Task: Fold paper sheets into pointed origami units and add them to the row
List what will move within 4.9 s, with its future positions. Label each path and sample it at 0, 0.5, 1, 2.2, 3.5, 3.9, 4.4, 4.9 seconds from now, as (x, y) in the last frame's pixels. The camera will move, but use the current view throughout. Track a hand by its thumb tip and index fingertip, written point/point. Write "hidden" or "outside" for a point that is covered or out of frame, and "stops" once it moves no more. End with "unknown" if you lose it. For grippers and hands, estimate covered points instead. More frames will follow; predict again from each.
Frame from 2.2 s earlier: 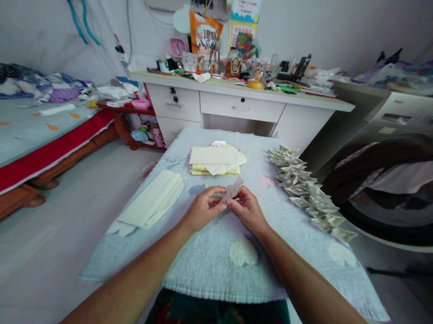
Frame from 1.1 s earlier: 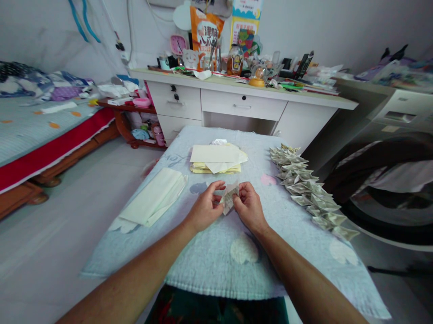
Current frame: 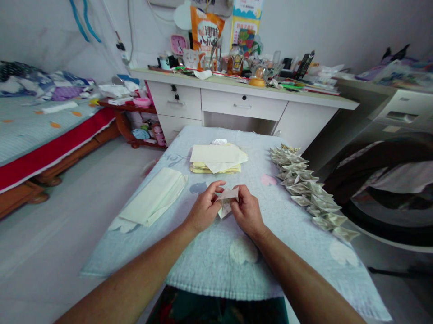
folded cream paper sheet: (227, 202) (222, 199) (218, 202) (220, 207) (225, 196) (229, 196) stops
left hand: (221, 203)/(226, 184) (221, 198)/(223, 184) (221, 199)/(220, 189) (221, 195)/(217, 191) (223, 200)/(221, 182) (222, 202)/(227, 198) (220, 207)/(224, 207) (224, 207)/(224, 207)
right hand: (235, 204)/(231, 194) (236, 202)/(225, 192) (232, 206)/(221, 196) (230, 205)/(227, 196) (232, 194)/(235, 201) (228, 203)/(227, 199) (228, 202)/(231, 200) (226, 206)/(227, 200)

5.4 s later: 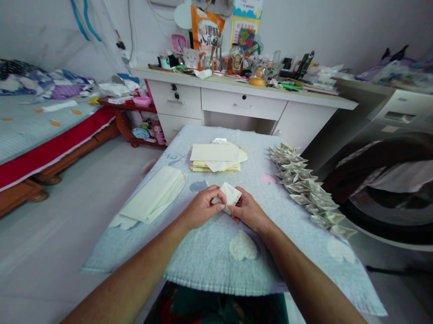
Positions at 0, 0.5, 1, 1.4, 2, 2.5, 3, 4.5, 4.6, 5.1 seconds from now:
folded cream paper sheet: (229, 195) (226, 194) (228, 193) (226, 194) (222, 208) (221, 211) (222, 209) (227, 206) (225, 206) (224, 195)
left hand: (224, 206)/(225, 206) (223, 202)/(223, 193) (218, 202)/(226, 193) (219, 196)/(224, 195) (222, 200)/(223, 194) (220, 200)/(220, 197) (226, 200)/(221, 194) (223, 197)/(220, 203) (221, 194)/(219, 202) (224, 196)/(221, 194)
right hand: (224, 208)/(229, 199) (230, 197)/(231, 197) (232, 197)/(235, 181) (236, 190)/(233, 186) (228, 204)/(228, 201) (226, 206)/(227, 205) (226, 201)/(228, 203) (233, 197)/(235, 200) stops

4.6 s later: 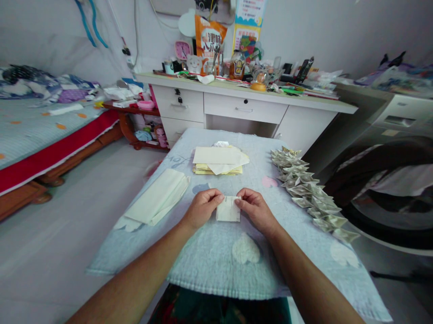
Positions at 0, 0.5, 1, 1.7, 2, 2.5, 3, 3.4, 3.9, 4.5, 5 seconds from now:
folded cream paper sheet: (228, 209) (227, 198) (224, 199) (222, 205) (223, 207) stops
left hand: (224, 197)/(222, 204) (227, 198)/(224, 197) (218, 192)/(216, 180) (221, 200)/(223, 197) (220, 207)/(225, 198) (220, 211)/(224, 197) (220, 213)/(224, 197) (220, 210)/(223, 198) (221, 212)/(227, 207) (220, 210)/(222, 210) (218, 205)/(219, 207)
right hand: (235, 200)/(238, 204) (238, 199)/(240, 204) (239, 209)/(237, 208) (225, 213)/(228, 205) (224, 213)/(222, 198) (226, 213)/(226, 195) (238, 200)/(238, 181) (238, 217)/(226, 202) (234, 211)/(228, 202) (229, 209)/(226, 211) (231, 205)/(231, 206)

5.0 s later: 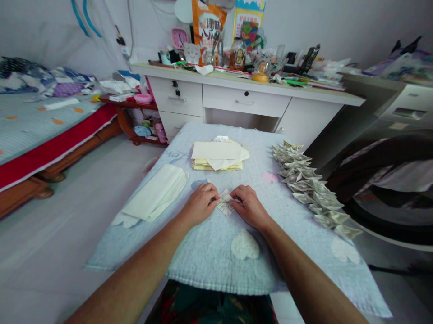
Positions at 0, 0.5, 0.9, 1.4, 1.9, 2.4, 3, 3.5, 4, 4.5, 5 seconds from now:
left hand: (217, 201)/(218, 203) (218, 200)/(217, 201) (218, 198)/(216, 201) (217, 198)/(215, 200) (217, 197)/(215, 200) (217, 199)/(225, 195) (220, 199)/(226, 198) (211, 196)/(218, 193) (218, 199)/(214, 196) stops
right hand: (231, 201)/(230, 202) (234, 198)/(236, 201) (236, 197)/(238, 202) (235, 197)/(238, 200) (235, 196)/(238, 199) (235, 197)/(238, 200) (238, 194)/(236, 193) (224, 199)/(227, 199) (223, 199)/(227, 197) (235, 199)/(238, 189) (230, 197)/(235, 191)

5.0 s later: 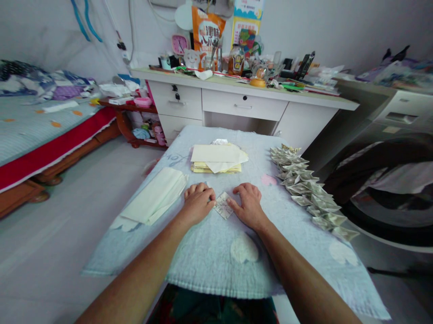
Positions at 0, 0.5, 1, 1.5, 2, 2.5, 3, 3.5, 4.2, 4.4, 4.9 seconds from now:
folded cream paper sheet: (224, 205) (221, 205) (225, 193) (230, 192) (229, 200) stops
left hand: (213, 202)/(214, 201) (211, 200)/(214, 196) (220, 193)/(217, 192) (226, 198)/(225, 193) (220, 204)/(226, 203) (218, 207)/(223, 208) (219, 203)/(219, 205) (218, 200)/(216, 204) (218, 202)/(215, 203) (218, 202)/(225, 195) (215, 203)/(229, 198)
right hand: (229, 199)/(234, 193) (223, 203)/(231, 195) (229, 199)/(234, 186) (230, 198)/(232, 197) (236, 203)/(230, 200) (238, 207)/(233, 206) (235, 203)/(235, 204) (235, 200)/(236, 203) (234, 199)/(237, 203) stops

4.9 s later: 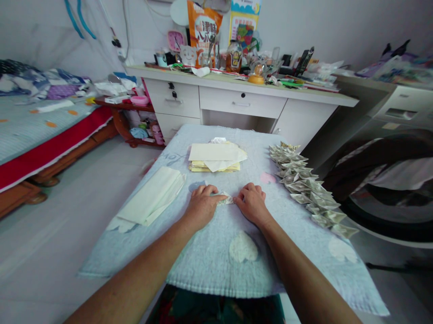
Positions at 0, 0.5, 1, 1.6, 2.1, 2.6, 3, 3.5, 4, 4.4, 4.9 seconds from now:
left hand: (214, 202)/(228, 197) (215, 201)/(228, 197) (211, 202)/(220, 191) (216, 202)/(213, 197) (214, 202)/(215, 198) (221, 201)/(217, 198) (220, 201)/(218, 198) (219, 201)/(219, 198) (208, 200)/(214, 195) (215, 197)/(213, 191) (229, 207)/(224, 197)
right hand: (235, 198)/(239, 202) (228, 200)/(229, 201) (227, 199)/(228, 200) (221, 200)/(228, 200) (228, 199)/(231, 200) (227, 200)/(232, 198) (233, 200)/(236, 198) (232, 204)/(229, 196) (227, 202)/(224, 198) (232, 194)/(229, 197) (227, 199)/(230, 202)

